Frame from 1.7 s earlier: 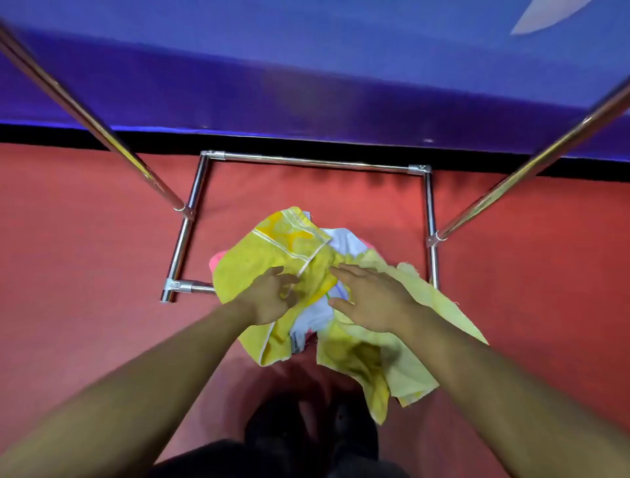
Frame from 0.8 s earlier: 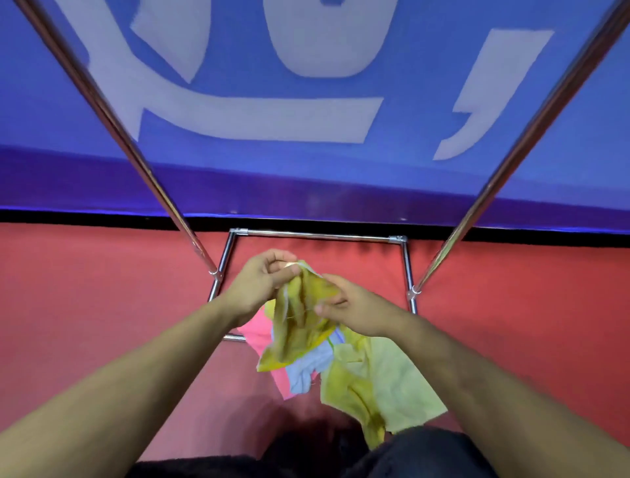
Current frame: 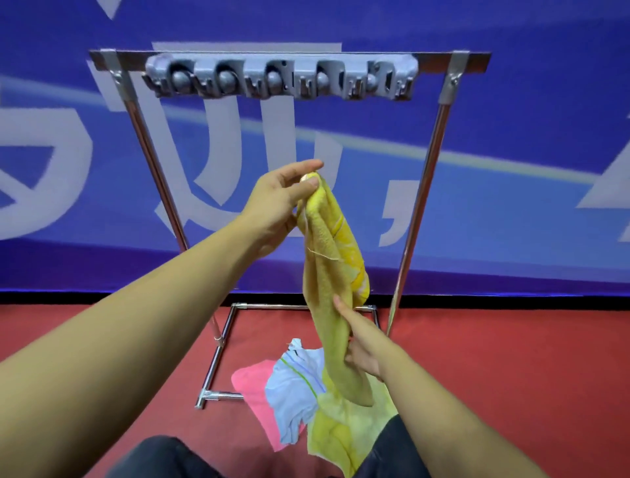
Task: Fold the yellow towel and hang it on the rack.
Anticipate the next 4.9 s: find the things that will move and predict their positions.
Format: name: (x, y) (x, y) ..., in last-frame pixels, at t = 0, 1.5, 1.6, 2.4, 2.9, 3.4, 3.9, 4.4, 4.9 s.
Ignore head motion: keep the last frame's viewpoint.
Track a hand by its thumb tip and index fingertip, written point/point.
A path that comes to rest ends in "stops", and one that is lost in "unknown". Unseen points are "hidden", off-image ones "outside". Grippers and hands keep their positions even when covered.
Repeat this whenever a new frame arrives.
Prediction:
yellow towel with patterned border: (335, 281) (293, 285) (292, 287) (291, 287) (291, 292) (296, 295) (292, 291) (306, 336) (302, 315)
left hand: (314, 186)/(320, 169) (253, 224)/(254, 183) (251, 226)/(259, 188) (232, 228)/(239, 192) (226, 226)/(227, 190) (215, 230)/(202, 194) (255, 253)/(225, 212) (285, 264)/(257, 239) (263, 250)/(259, 255)
right hand: (328, 302)/(323, 310) (327, 304)/(323, 292) (327, 310)/(324, 307) (340, 289)/(337, 292) (347, 293)/(342, 296) (363, 287)/(355, 285) (328, 280)/(318, 270) (281, 279)/(289, 280) (307, 277)/(306, 264)

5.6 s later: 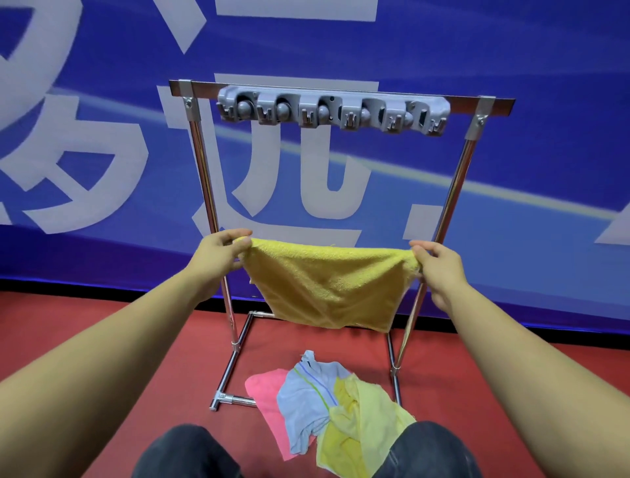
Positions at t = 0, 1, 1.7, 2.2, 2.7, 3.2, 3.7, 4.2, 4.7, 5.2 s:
yellow towel with patterned border: (332, 283) (338, 286) (334, 282) (334, 284) (342, 279) (451, 330) (370, 303) (338, 271) (369, 292) (343, 281)
left hand: (250, 242)/(252, 234) (255, 261)/(258, 260) (260, 241)/(258, 232) (253, 226)/(253, 223) (238, 226)/(238, 229) (310, 273)/(303, 270) (334, 333)/(322, 308) (370, 316)/(349, 302) (305, 308)/(300, 312) (264, 259)/(268, 259)
right hand: (417, 249)/(410, 247) (412, 247)/(418, 236) (418, 250)/(423, 247) (423, 248)/(422, 246) (429, 244)/(424, 248) (419, 244)/(415, 251) (382, 211)/(375, 218) (349, 191)/(342, 197) (414, 205)/(408, 209) (430, 249)/(430, 257)

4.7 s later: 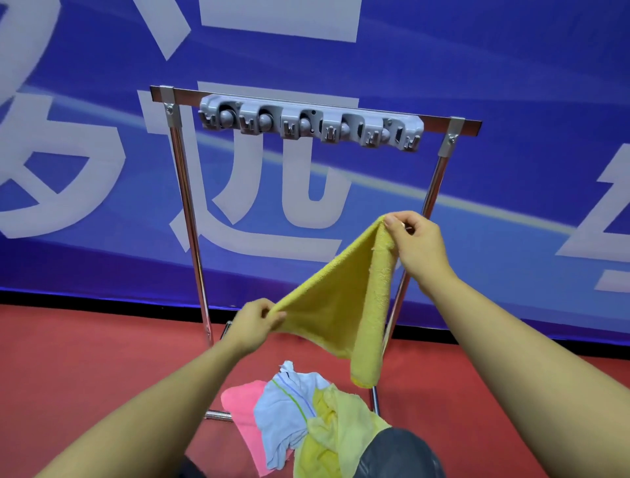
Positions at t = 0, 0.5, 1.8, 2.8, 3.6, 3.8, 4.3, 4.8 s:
yellow towel with patterned border: (346, 301) (322, 290) (297, 366) (300, 362) (323, 354) (318, 352) (309, 350) (320, 357)
left hand: (284, 316)/(278, 321) (243, 267)/(247, 266) (305, 354)/(279, 324) (301, 322)/(306, 325) (292, 357)/(291, 348) (292, 344)/(287, 341) (293, 333)/(289, 320) (305, 345)/(311, 338)
right hand: (390, 216)/(384, 220) (405, 258)/(405, 266) (326, 329)/(323, 326) (309, 336)/(310, 326) (340, 323)/(337, 321) (347, 323)/(344, 322) (355, 319)/(352, 318) (360, 319)/(357, 320)

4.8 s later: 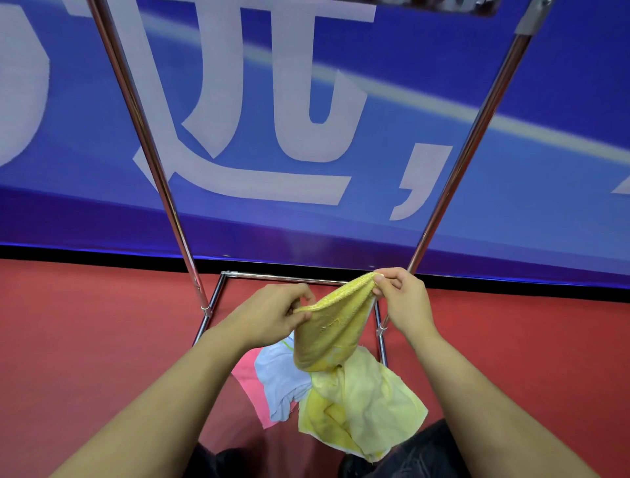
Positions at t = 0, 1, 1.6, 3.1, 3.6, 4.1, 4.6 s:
yellow towel with patterned border: (330, 325) (305, 347) (317, 346) (318, 318) (334, 281) (339, 272) (326, 245)
left hand: (311, 313)/(317, 303) (316, 319)/(316, 302) (300, 305)/(315, 310) (316, 263)/(320, 252) (353, 208)/(360, 208) (350, 174)/(358, 175) (337, 121)/(339, 127)
right hand: (379, 277)/(375, 278) (330, 306)/(329, 300) (318, 311)/(317, 299) (325, 302)/(336, 282) (311, 311)/(317, 284) (320, 311)/(327, 293) (320, 319)/(320, 306)

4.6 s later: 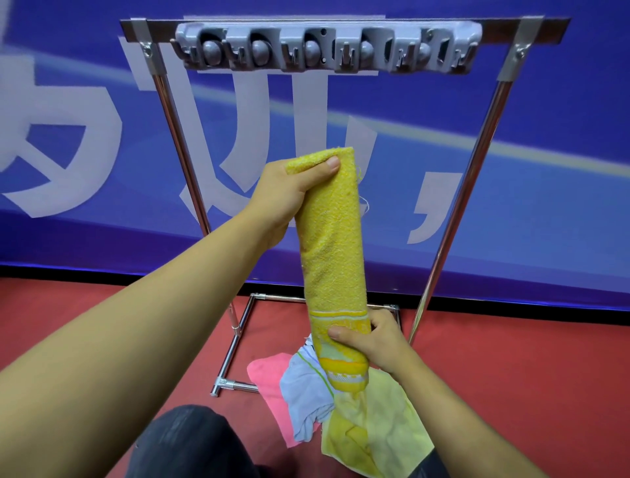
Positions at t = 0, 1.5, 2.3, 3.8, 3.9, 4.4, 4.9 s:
yellow towel with patterned border: (334, 266) (351, 214) (345, 189) (309, 241) (309, 240) (309, 234) (303, 224)
left hand: (337, 167)/(340, 171) (394, 87)/(389, 91) (382, 22)/(377, 35) (287, 56)/(291, 62) (292, 50)/(297, 55) (308, 8)/(320, 24) (298, 21)/(311, 29)
right hand: (332, 332)/(332, 321) (324, 245)/(337, 220) (334, 269)/(339, 241) (307, 280)/(303, 250) (302, 280)/(299, 250) (306, 281)/(291, 255) (304, 278)/(310, 247)

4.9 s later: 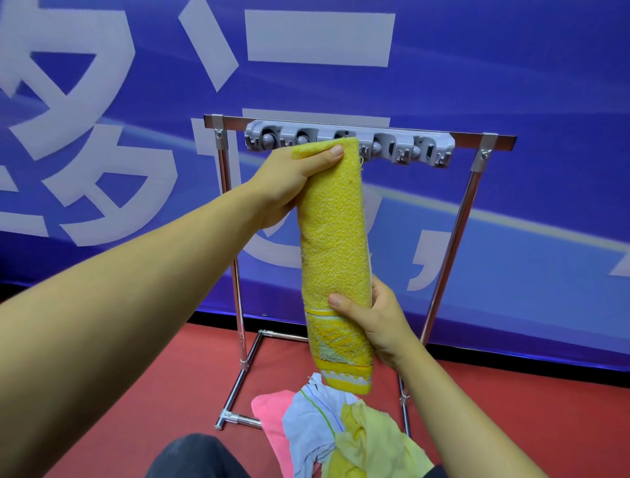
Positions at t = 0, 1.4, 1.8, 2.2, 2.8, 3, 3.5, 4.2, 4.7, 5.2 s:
yellow towel with patterned border: (334, 264) (338, 317) (341, 318) (346, 311) (341, 291) (341, 288) (344, 268) (334, 218) (295, 178) (264, 166)
left hand: (341, 153)/(347, 154) (328, 245)/(313, 266) (342, 261)/(332, 283) (344, 265)/(344, 271) (346, 247)/(330, 234) (346, 245)/(334, 226) (341, 211)/(332, 197) (334, 213)/(326, 211) (288, 178)/(296, 169) (254, 160)/(262, 171)
right hand: (332, 300)/(335, 281) (340, 271)/(346, 234) (336, 285)/(345, 242) (337, 287)/(361, 241) (336, 273)/(363, 216) (340, 268)/(356, 232) (338, 265)/(345, 249) (337, 209)/(349, 206) (297, 168)/(292, 166) (264, 163)/(264, 162)

